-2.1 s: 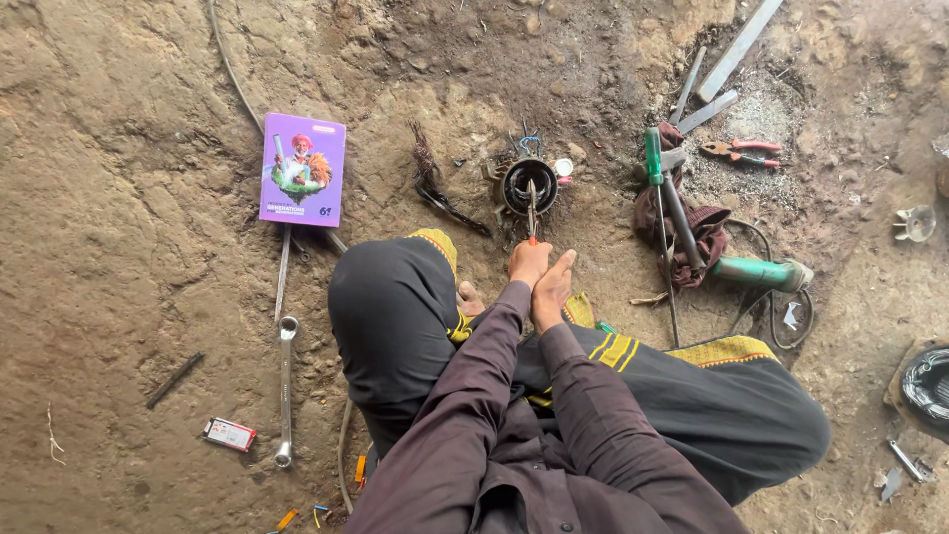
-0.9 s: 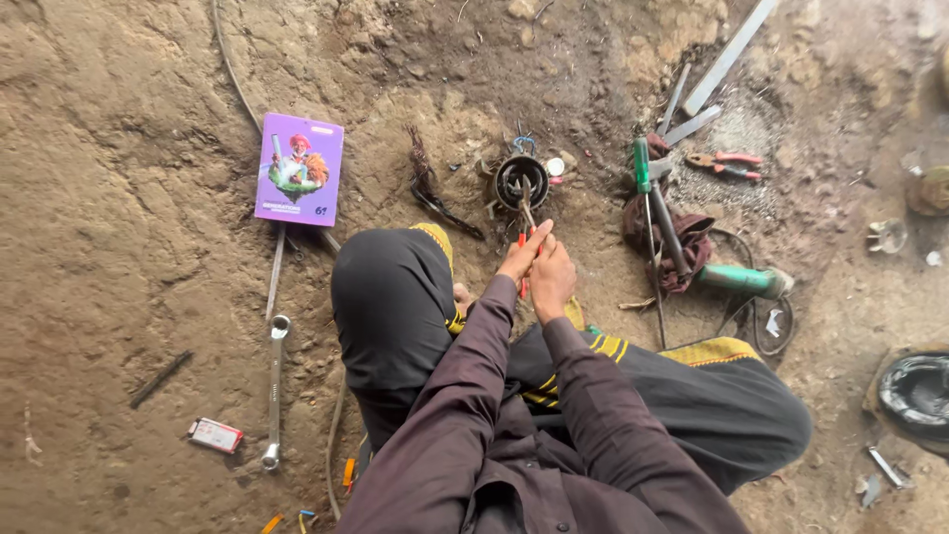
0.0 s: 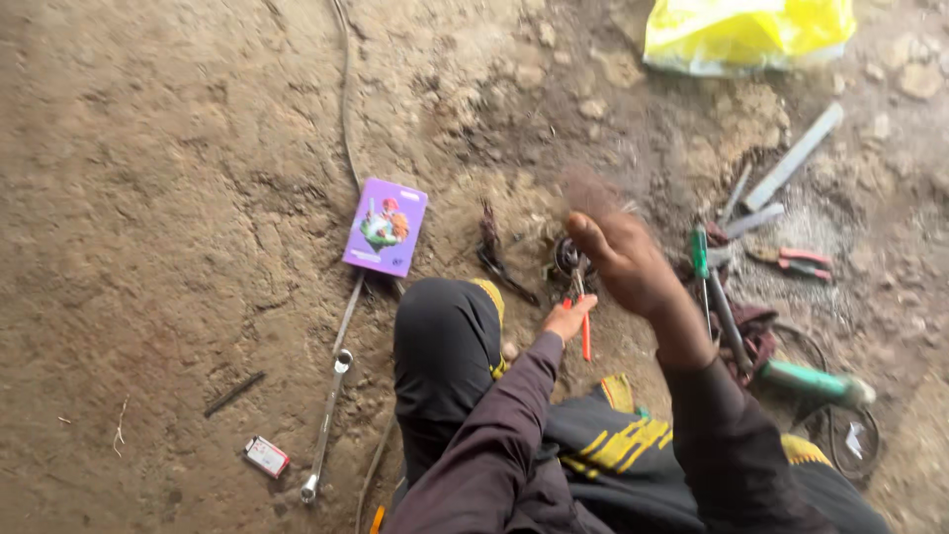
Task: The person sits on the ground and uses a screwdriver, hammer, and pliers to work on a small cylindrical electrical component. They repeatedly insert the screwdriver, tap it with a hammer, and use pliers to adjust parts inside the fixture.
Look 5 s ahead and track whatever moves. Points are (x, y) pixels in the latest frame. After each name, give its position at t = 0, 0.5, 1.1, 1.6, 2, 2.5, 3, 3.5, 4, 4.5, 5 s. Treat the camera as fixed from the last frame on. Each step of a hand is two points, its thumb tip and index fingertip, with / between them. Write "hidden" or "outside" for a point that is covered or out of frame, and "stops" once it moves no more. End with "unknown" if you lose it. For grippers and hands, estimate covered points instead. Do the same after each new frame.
left hand: (600, 292)/(576, 308) (606, 299)/(578, 307) (591, 291)/(566, 293) (585, 304)/(567, 298) (586, 308)/(567, 298) (604, 315)/(584, 320) (598, 321)/(582, 325) (605, 302)/(580, 317) (593, 318)/(577, 332) (588, 326)/(576, 337) (584, 330)/(573, 334)
right hand: (575, 233)/(556, 231) (600, 296)/(606, 297) (834, 333)/(706, 273) (573, 338)/(576, 329) (549, 331)/(548, 324) (562, 315)/(546, 324) (568, 313)/(562, 336) (604, 311)/(569, 324) (606, 315)/(577, 321) (554, 310)/(572, 322) (548, 301)/(560, 319)

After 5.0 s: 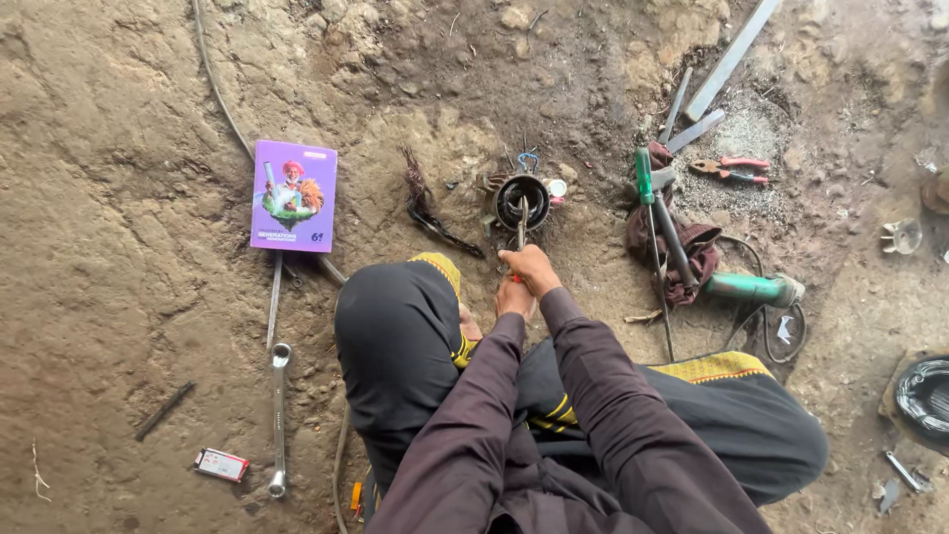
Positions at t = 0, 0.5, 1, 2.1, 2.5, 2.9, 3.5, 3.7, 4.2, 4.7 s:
orange-handled long-nose pliers: (520, 249) (522, 252) (524, 253) (518, 265) (518, 261) (536, 239) (511, 262) stops
black cylindrical motor housing: (522, 203) (522, 203) (522, 203) (523, 210) (519, 207) (521, 202) (506, 213) stops
left hand: (532, 270)/(521, 274) (535, 274)/(518, 272) (546, 255)/(530, 273) (543, 272)/(523, 280) (544, 266)/(529, 276) (555, 279)/(576, 247) (528, 315)/(533, 306) (526, 311)/(526, 298) (522, 310)/(519, 305) (523, 314)/(523, 305)
right hand: (491, 249)/(506, 265) (501, 239)/(515, 265) (535, 238)/(523, 240) (513, 281)/(521, 276) (515, 279)/(526, 279) (541, 279)/(547, 264) (525, 312)/(521, 314) (519, 321)/(522, 309) (511, 315)/(530, 306) (513, 314)/(535, 304)

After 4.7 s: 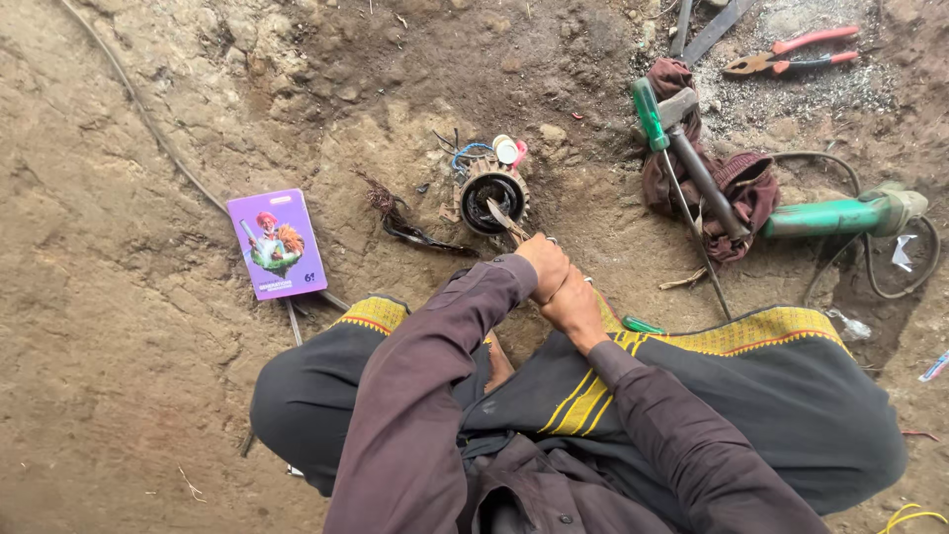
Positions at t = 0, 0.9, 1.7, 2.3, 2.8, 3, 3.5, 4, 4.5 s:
orange-handled long-nose pliers: (523, 237) (538, 211) (539, 206) (544, 215) (547, 213) (550, 210) (535, 219) (545, 210) (540, 209)
left hand: (548, 288)/(549, 276) (579, 230)/(578, 229) (573, 251)/(607, 196) (574, 257)/(578, 247) (583, 252)/(581, 246) (586, 247)/(584, 240) (557, 273)/(556, 246) (570, 213)/(592, 224) (560, 197)/(576, 213)
right hand: (539, 289)/(563, 272) (567, 253)/(575, 255) (577, 230)/(578, 211) (581, 256)/(592, 246) (589, 256)/(594, 245) (592, 249)/(596, 239) (557, 255)/(556, 245) (572, 235)/(581, 239) (554, 234)/(561, 225)

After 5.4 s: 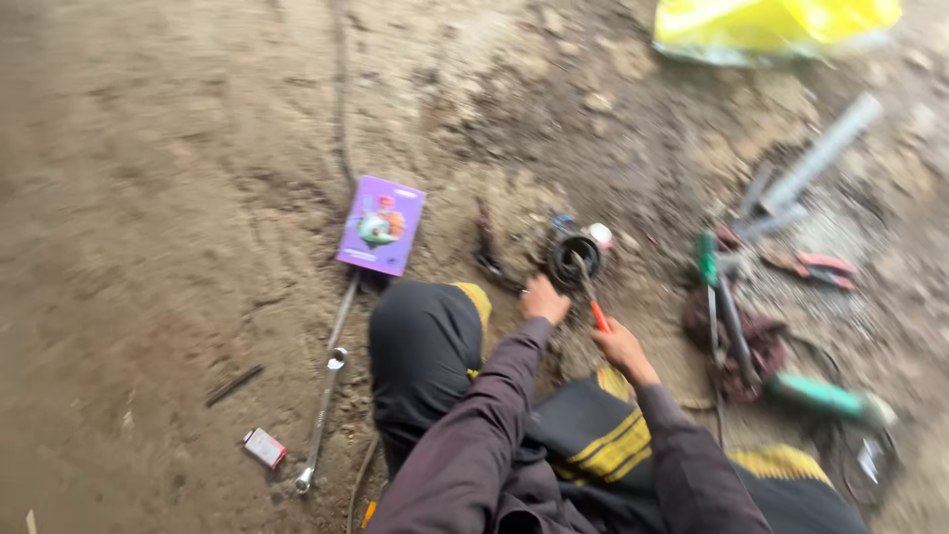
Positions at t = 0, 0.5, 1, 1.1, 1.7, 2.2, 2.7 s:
orange-handled long-nose pliers: (596, 309) (581, 312) (583, 297) (584, 301) (585, 300) (584, 288) (587, 303)
left hand: (569, 294)/(539, 274) (551, 289)/(539, 267) (598, 310)/(598, 313) (593, 309)/(596, 315) (588, 310)/(598, 320) (597, 303)/(597, 324) (606, 305)/(606, 318)
right hand: (590, 328)/(594, 322) (574, 325)/(580, 319) (581, 299)/(575, 304) (586, 297)/(573, 301) (582, 289)/(583, 299) (582, 284)/(589, 296) (584, 295)/(586, 304)

